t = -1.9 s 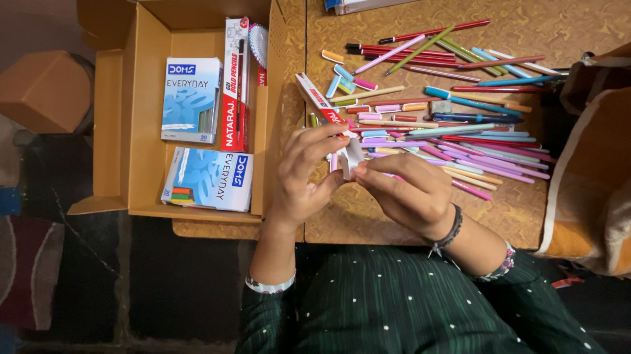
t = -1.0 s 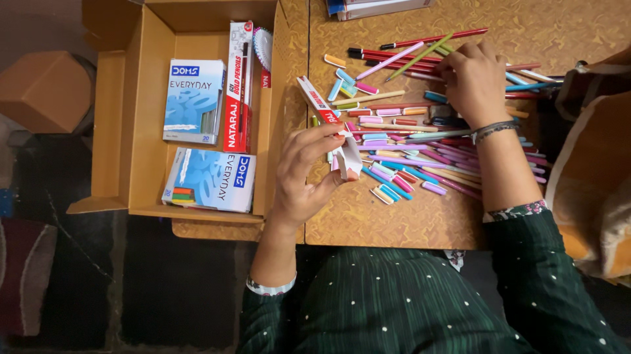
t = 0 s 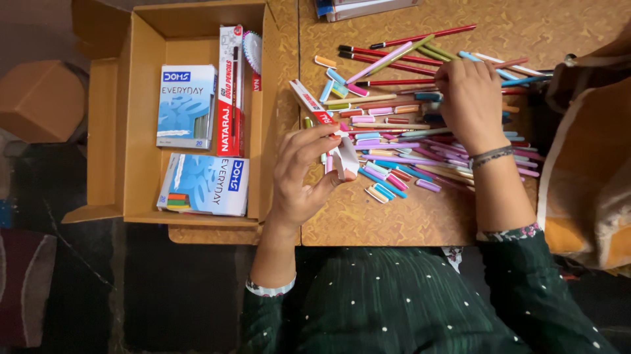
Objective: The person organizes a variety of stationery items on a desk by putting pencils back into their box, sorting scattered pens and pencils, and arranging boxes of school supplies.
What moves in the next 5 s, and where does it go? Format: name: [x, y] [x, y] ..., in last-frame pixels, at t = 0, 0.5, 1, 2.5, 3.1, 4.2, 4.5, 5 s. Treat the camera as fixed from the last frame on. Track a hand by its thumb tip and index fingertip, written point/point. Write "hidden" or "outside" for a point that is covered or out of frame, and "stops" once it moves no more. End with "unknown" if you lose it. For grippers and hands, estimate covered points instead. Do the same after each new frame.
red pencil with black end: [412, 82] [453, 123] [429, 215] hidden hidden hidden hidden hidden
red pencil with black end: [389, 64] [389, 64] [389, 64] [389, 64] [402, 68] [450, 124] [522, 154] [473, 242]
light pink pen: [380, 62] [380, 62] [380, 62] [370, 71] hidden [392, 85] stops
right hand: [436, 79]/[443, 78] [477, 129]/[501, 125] [444, 254]/[475, 251] [377, 61]/[380, 56] [362, 61]/[368, 56] [428, 107]/[433, 100] [455, 136]/[451, 111] [392, 204]/[403, 191]

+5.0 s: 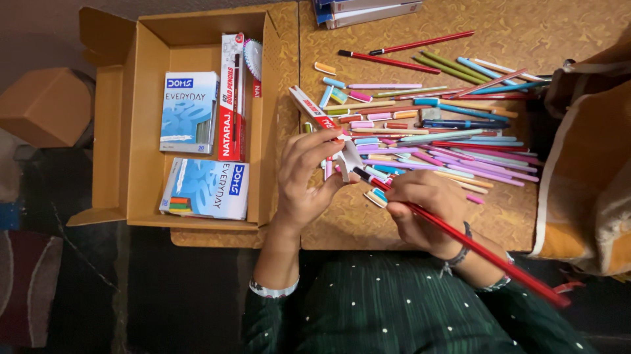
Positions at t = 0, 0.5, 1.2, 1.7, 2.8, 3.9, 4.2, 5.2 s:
red pencil with black end: [454, 232] [379, 202] [379, 200] hidden hidden hidden hidden hidden
red pencil with black end: [389, 62] [389, 62] [389, 62] [389, 62] [396, 66] [413, 223] [367, 172] hidden
left hand: [360, 175]/[338, 143] [350, 173]/[333, 143] [348, 173]/[330, 145] [350, 174]/[333, 145] [353, 165]/[325, 131] [360, 168]/[333, 136] stops
right hand: [386, 203]/[398, 191] [347, 187]/[362, 162] [352, 190]/[362, 173] [356, 198]/[365, 172] [427, 71]/[430, 65] [492, 318]/[501, 290] [393, 204]/[400, 200] [354, 167]/[358, 155]

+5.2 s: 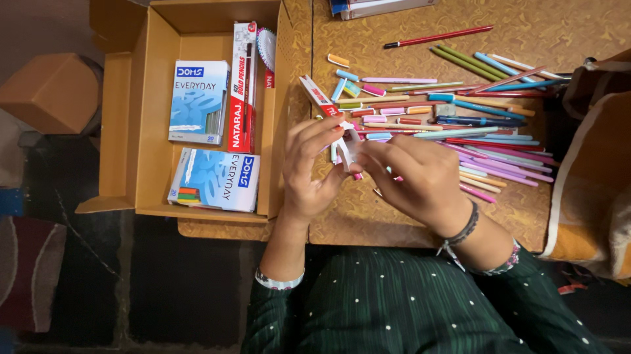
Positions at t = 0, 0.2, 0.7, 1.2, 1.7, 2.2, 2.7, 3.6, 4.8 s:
red and white Nataraj pencil box: [329, 115] [330, 115] [329, 117] [330, 115] [333, 116] [332, 117] [334, 118] [338, 119] [346, 116]
red pencil with black end: [439, 37] [439, 37] [442, 37] [442, 39] [441, 41] [442, 35] [477, 65] [411, 190] hidden
left hand: [361, 161]/[338, 129] [364, 164]/[338, 131] [361, 168]/[332, 132] [363, 169]/[336, 134] [363, 166]/[339, 131] [363, 168]/[338, 133] [368, 169]/[343, 135] [373, 172]/[351, 138] [379, 174]/[360, 142]
right hand: [361, 158]/[366, 147] [403, 102]/[407, 99] [481, 31]/[476, 20] [486, 36]/[484, 31] [476, 39]/[471, 39] [482, 41]/[482, 38] [515, 75]/[527, 76] [431, 226]/[442, 217] [454, 149]/[457, 142]

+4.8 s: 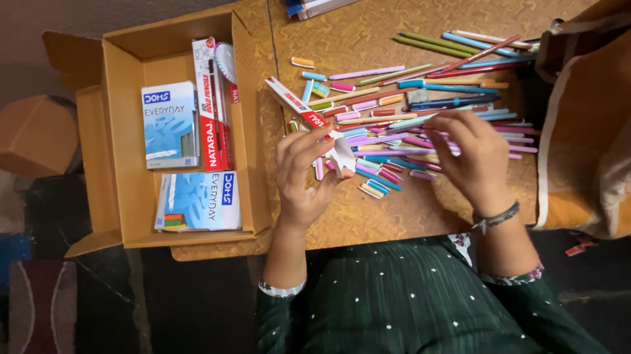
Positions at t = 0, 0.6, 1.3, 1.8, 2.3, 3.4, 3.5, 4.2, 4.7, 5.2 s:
red pencil with black end: hidden [476, 131] [456, 130] [431, 188] [372, 200] hidden hidden hidden hidden hidden
left hand: [355, 171]/[329, 142] [356, 170]/[332, 143] [356, 173]/[332, 143] [349, 169]/[321, 142] [340, 170]/[310, 144] [340, 172]/[311, 147] [343, 175]/[313, 149] [348, 177]/[318, 149] stops
right hand: [431, 131]/[432, 124] [438, 134]/[440, 123] [455, 130]/[458, 126] [458, 229]/[502, 236] [413, 258]/[426, 255] [365, 164]/[362, 158] [379, 158]/[376, 147] [389, 139]/[387, 129] [375, 132]/[371, 125] [372, 139]/[372, 127]

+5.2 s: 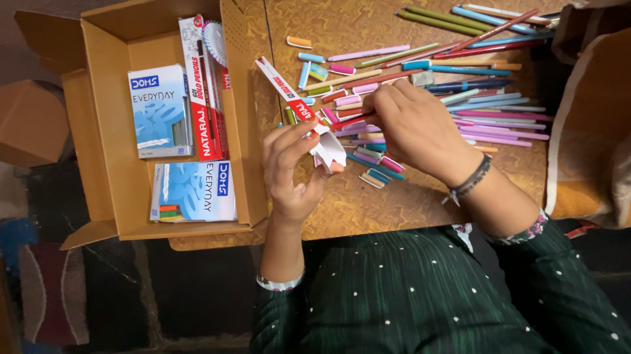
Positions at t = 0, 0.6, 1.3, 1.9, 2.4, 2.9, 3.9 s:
red and white Nataraj pencil box: [299, 108] [292, 106] [294, 108] [293, 108] [269, 119] [294, 108] [290, 109]
red pencil with black end: [375, 116] [470, 175] [373, 173] hidden hidden hidden hidden
left hand: [345, 165]/[314, 138] [339, 161]/[306, 135] [339, 160]/[306, 134] [338, 160]/[305, 132] [300, 167]/[250, 148] [323, 164]/[277, 139] [318, 161]/[275, 137]
right hand: [373, 121]/[374, 108] [438, 159]/[439, 147] [423, 225]/[369, 162] [354, 153]/[355, 150] [434, 136]/[438, 130] [430, 163]/[434, 155] [410, 140]/[406, 107]

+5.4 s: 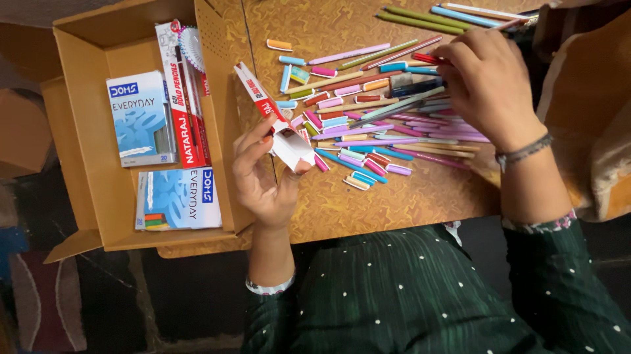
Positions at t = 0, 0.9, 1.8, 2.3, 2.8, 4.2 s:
red pencil with black end: [456, 64] [417, 202] [295, 151] [290, 154] [276, 136] hidden
right hand: [447, 69]/[443, 61] [430, 208]/[512, 222] [314, 154]/[320, 155] [318, 156]/[324, 157] [307, 150]/[284, 132] [305, 177]/[284, 135]

